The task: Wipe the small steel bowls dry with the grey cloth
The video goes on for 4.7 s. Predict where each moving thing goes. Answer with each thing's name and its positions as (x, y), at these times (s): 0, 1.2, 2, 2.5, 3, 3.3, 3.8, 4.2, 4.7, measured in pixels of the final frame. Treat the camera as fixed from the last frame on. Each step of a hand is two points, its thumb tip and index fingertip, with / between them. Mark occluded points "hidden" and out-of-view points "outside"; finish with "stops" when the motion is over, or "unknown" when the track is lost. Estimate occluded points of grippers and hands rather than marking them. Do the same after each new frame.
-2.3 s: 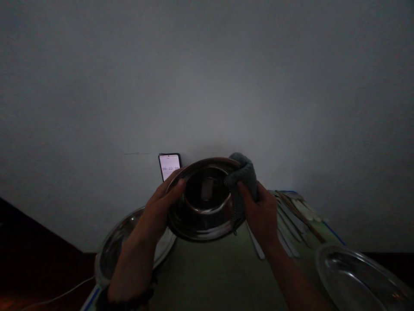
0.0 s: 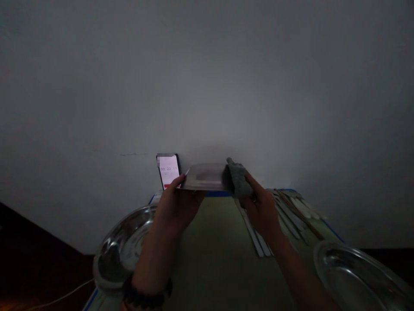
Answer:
small steel bowl: (210, 178) (212, 211) (213, 182) (230, 198) (210, 185) (225, 194) (212, 207) (215, 205) (218, 201)
grey cloth: hidden (231, 190) (229, 192) (253, 184) (232, 185) (252, 185) (225, 190) (228, 190) (244, 191)
left hand: (186, 173)/(193, 170) (212, 184)/(214, 199) (191, 177)/(211, 172) (207, 175)/(216, 198) (184, 179)/(201, 168) (194, 173)/(205, 180) (212, 176)/(214, 204) (206, 176)/(208, 205) (197, 171)/(203, 202)

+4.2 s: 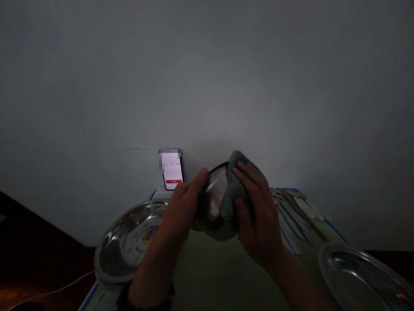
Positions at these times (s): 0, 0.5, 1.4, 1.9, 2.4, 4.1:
small steel bowl: (219, 201) (222, 196) (211, 177) (218, 172) (220, 166) (214, 170)
grey cloth: (234, 186) (250, 188) (242, 183) (246, 183) (233, 178) (244, 196)
left hand: (210, 171)/(211, 201) (201, 165)/(206, 197) (180, 169)/(196, 161) (188, 173)/(198, 160) (201, 168)/(219, 161) (174, 161)/(193, 158)
right hand: (237, 200)/(232, 172) (256, 190)/(253, 165) (240, 195)/(253, 167) (238, 193)/(258, 167) (224, 206)/(223, 181) (247, 203)/(258, 180)

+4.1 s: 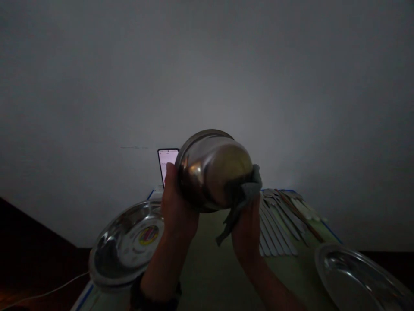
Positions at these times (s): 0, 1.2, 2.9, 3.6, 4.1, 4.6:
small steel bowl: (213, 171) (224, 173) (224, 178) (217, 206) (205, 176) (218, 180)
grey cloth: (243, 197) (228, 194) (250, 193) (222, 196) (234, 194) (249, 189)
left hand: (173, 161)/(192, 159) (201, 164)/(216, 196) (195, 175)/(195, 195) (208, 172)/(211, 199) (171, 173)/(187, 160) unknown
right hand: (246, 204)/(257, 181) (229, 211)/(251, 176) (253, 190)/(257, 169) (225, 205)/(227, 172) (240, 195)/(244, 172) (253, 187)/(256, 167)

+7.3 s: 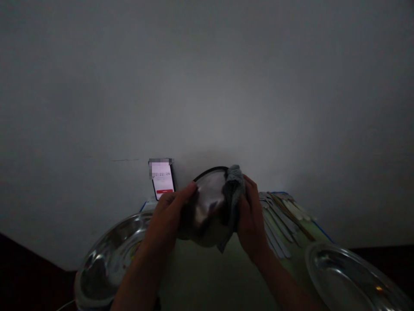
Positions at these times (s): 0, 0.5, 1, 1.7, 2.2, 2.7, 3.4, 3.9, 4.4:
small steel bowl: (207, 207) (206, 211) (205, 215) (214, 196) (218, 201) (210, 211) (203, 226) (200, 233) (216, 206)
grey cloth: (233, 197) (233, 209) (218, 206) (240, 198) (243, 209) (233, 209) (215, 211) (216, 213) (243, 202)
right hand: (239, 193)/(234, 178) (238, 194)/(222, 189) (218, 212)/(224, 186) (246, 186)/(235, 182) (246, 184)/(236, 189) unknown

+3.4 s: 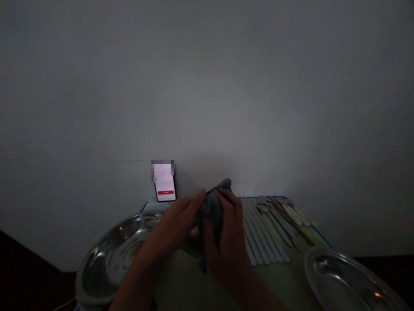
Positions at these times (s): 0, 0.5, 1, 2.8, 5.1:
small steel bowl: (202, 226) (199, 233) (215, 207) hidden hidden
grey cloth: (214, 212) (215, 214) (242, 205) (239, 206) (226, 197)
left hand: (205, 194)/(204, 212) (211, 192)/(215, 208) (200, 182)/(201, 210) unknown
right hand: (209, 219)/(215, 195) (218, 210)/(216, 195) (250, 184)/(236, 180) (248, 191)/(231, 187) (214, 213)/(222, 189)

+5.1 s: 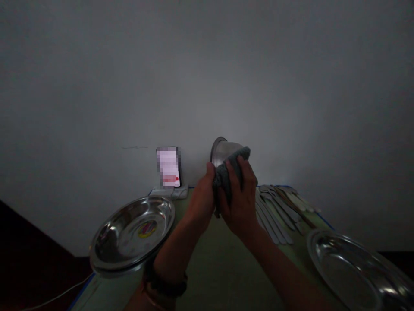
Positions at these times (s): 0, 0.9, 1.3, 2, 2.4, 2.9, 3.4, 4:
small steel bowl: hidden (212, 169) (216, 179) (204, 172) (223, 189) (206, 176) (206, 180) (228, 214)
grey cloth: (229, 173) (219, 175) (233, 167) (224, 186) (244, 176) (215, 184) (239, 203) (262, 220)
right hand: (217, 190)/(225, 163) (223, 189)/(230, 160) (232, 180)/(238, 157) (228, 184)/(236, 170) (248, 167)/(241, 163) (209, 206)/(197, 192) (253, 190)/(244, 185) (245, 211)/(245, 203)

